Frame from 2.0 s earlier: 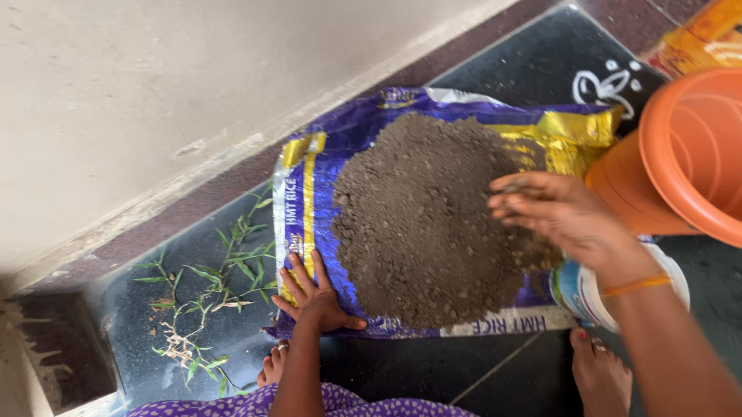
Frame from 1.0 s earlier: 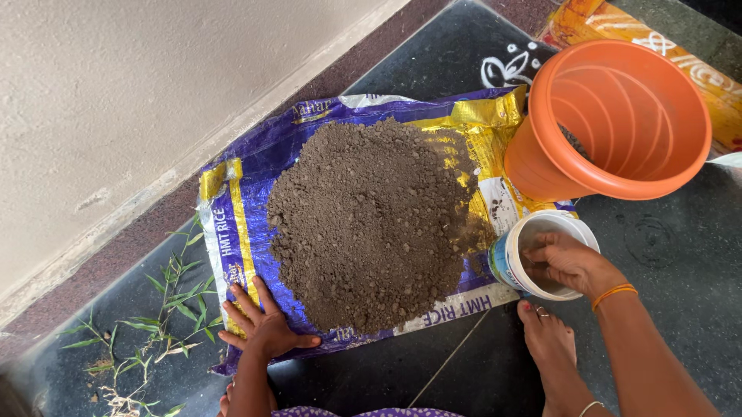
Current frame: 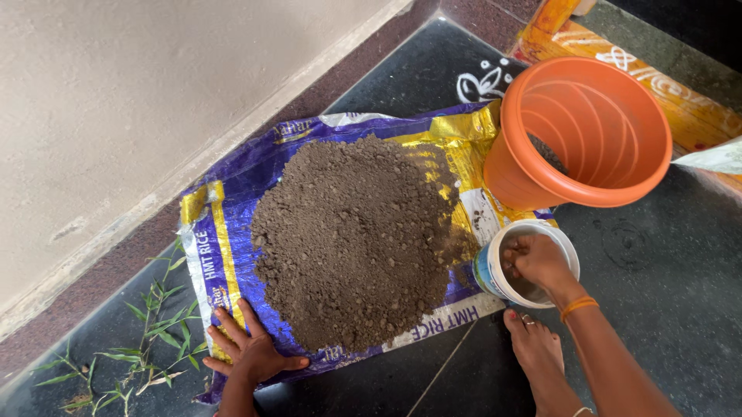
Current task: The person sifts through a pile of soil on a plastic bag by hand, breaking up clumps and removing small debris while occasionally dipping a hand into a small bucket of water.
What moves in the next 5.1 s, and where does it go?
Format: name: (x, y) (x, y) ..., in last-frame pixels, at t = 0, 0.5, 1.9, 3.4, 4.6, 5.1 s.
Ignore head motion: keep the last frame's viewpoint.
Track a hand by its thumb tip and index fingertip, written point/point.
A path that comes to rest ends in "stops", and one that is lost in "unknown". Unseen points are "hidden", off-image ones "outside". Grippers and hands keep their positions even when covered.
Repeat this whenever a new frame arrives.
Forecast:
right hand: (511, 257)/(509, 255) (522, 244)/(517, 233) (353, 235)/(360, 200) (367, 189)/(376, 173) (328, 277)/(334, 225) (387, 203)/(410, 180)

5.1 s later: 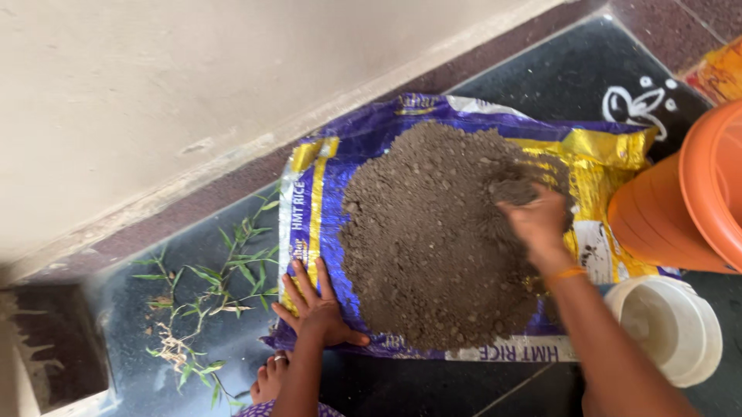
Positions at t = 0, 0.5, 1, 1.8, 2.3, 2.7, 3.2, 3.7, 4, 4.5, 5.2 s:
right hand: (500, 203)/(533, 184) (454, 272)/(481, 204) (441, 283)/(439, 227) (488, 218)/(495, 186) (372, 262)/(361, 230) (435, 247)/(440, 206) (458, 228)/(480, 175) (489, 211)/(506, 196) (498, 179)/(510, 160) (459, 197)/(474, 158) (436, 167)/(440, 140)

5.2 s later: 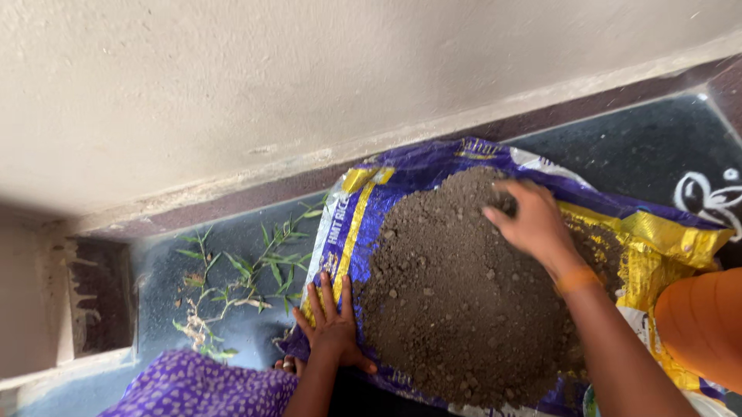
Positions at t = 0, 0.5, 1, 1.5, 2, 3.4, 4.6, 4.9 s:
pile of brown soil: (475, 287) (476, 286) (475, 281) (487, 285) (480, 293) (501, 298) (487, 309) (491, 313)
purple and yellow rice bag: (499, 287) (499, 287) (499, 287) (499, 287) (499, 305) (504, 308) (510, 316) (510, 316)
left hand: (373, 373)/(340, 276) (376, 373)/(344, 277) (372, 372)/(337, 277) (361, 319)/(343, 270) (317, 318)/(296, 299) (310, 340)/(298, 337) (455, 276)/(423, 236) (473, 283)/(442, 252)
right hand: (485, 214)/(494, 188) (439, 232)/(464, 210) (434, 320)/(460, 258) (525, 269)/(538, 239) (576, 239)/(575, 238) (397, 365)/(382, 341) (585, 319)/(593, 306) (566, 311)/(568, 299)

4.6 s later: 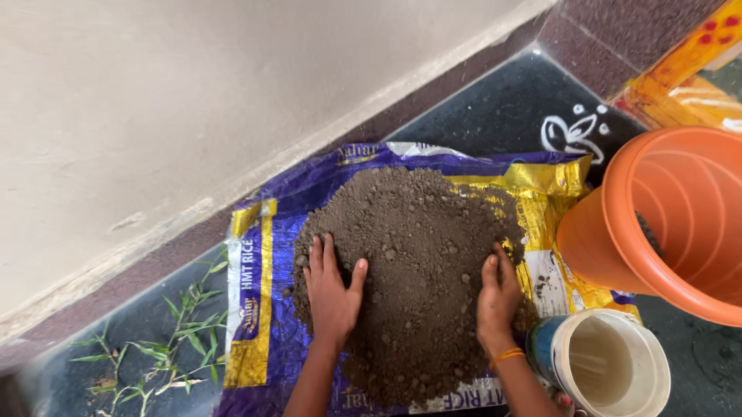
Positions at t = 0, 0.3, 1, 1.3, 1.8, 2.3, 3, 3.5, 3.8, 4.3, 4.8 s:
pile of brown soil: (406, 278) (410, 280) (408, 266) (414, 278) (431, 296) (422, 280) (429, 273) (404, 274) (399, 256) (408, 263) (407, 265)
left hand: (363, 258)/(324, 232) (379, 258)/(347, 240) (389, 244)/(373, 237) (387, 236)/(387, 222) (415, 236)/(426, 232) (405, 229)/(409, 224) (381, 212)/(402, 214) (353, 239)/(348, 233) (345, 243)/(348, 235) (340, 239)/(340, 228) (344, 243)/(333, 231)
right hand: (490, 254)/(497, 241) (473, 253)/(476, 243) (423, 248)/(407, 235) (425, 231)/(423, 216) (443, 231)/(417, 226) (424, 205)/(394, 212) (391, 228)/(373, 215) (402, 415)/(379, 384) (382, 392)/(359, 385) (371, 296)/(357, 281) (460, 227)/(458, 223)

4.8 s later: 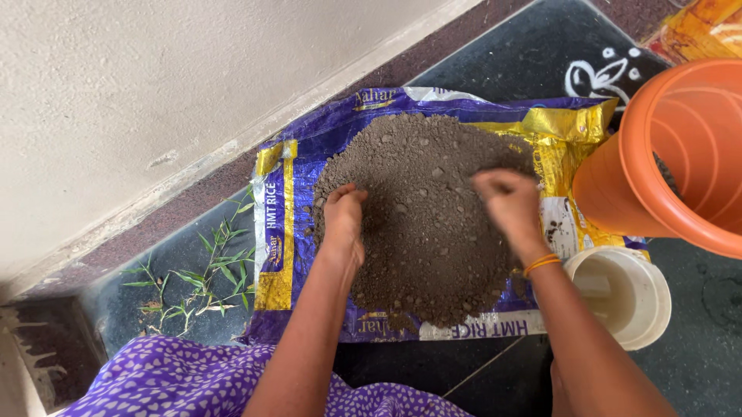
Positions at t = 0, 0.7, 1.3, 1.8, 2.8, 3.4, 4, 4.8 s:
left hand: (365, 194)/(354, 183) (390, 199)/(359, 190) (398, 195)/(392, 200) (401, 188)/(422, 192) (411, 186)/(431, 189) (421, 190)/(439, 198) (411, 178)/(428, 188) (367, 186)/(373, 180)
right hand: (478, 184)/(477, 181) (486, 187)/(489, 184) (446, 196)/(423, 190) (427, 194)/(417, 183) (428, 190)/(422, 176) (442, 165)/(432, 160) (429, 162)/(401, 163) (383, 320)/(372, 310)

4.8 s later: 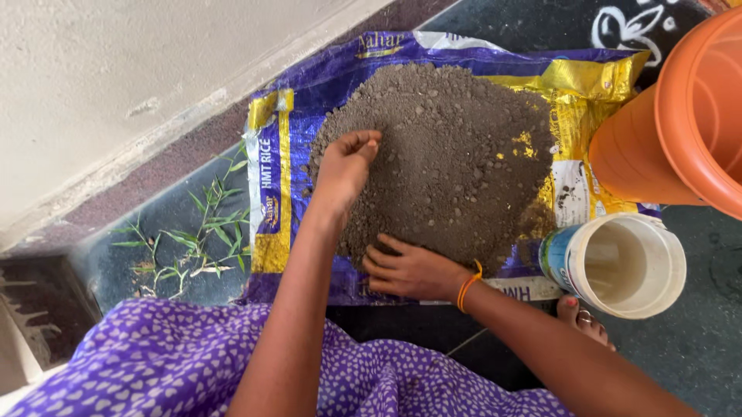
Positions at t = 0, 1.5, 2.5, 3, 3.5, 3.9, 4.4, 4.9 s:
small white and blue plastic bucket: (612, 264) (612, 264) (612, 264) (612, 264) (630, 273) (677, 287) outside outside
pile of brown soil: (431, 168) (436, 163) (444, 166) (437, 168) (453, 172) stops
purple and yellow rice bag: (438, 174) (438, 174) (438, 174) (438, 174) (438, 174) (432, 183) (455, 180) (470, 167)
left hand: (373, 144)/(379, 137) (387, 182)/(360, 164) (378, 178)/(361, 167) (397, 188)/(381, 161) (455, 289)/(468, 278) (460, 304)/(464, 296) (470, 300)/(472, 293) (478, 267)/(478, 262)
right hand: (387, 286)/(375, 276) (472, 190)/(513, 184) (417, 148)/(424, 108) (568, 233)/(517, 210) (613, 243)/(579, 231) (687, 255)/(658, 243) outside/(731, 288) (573, 314)/(563, 308)

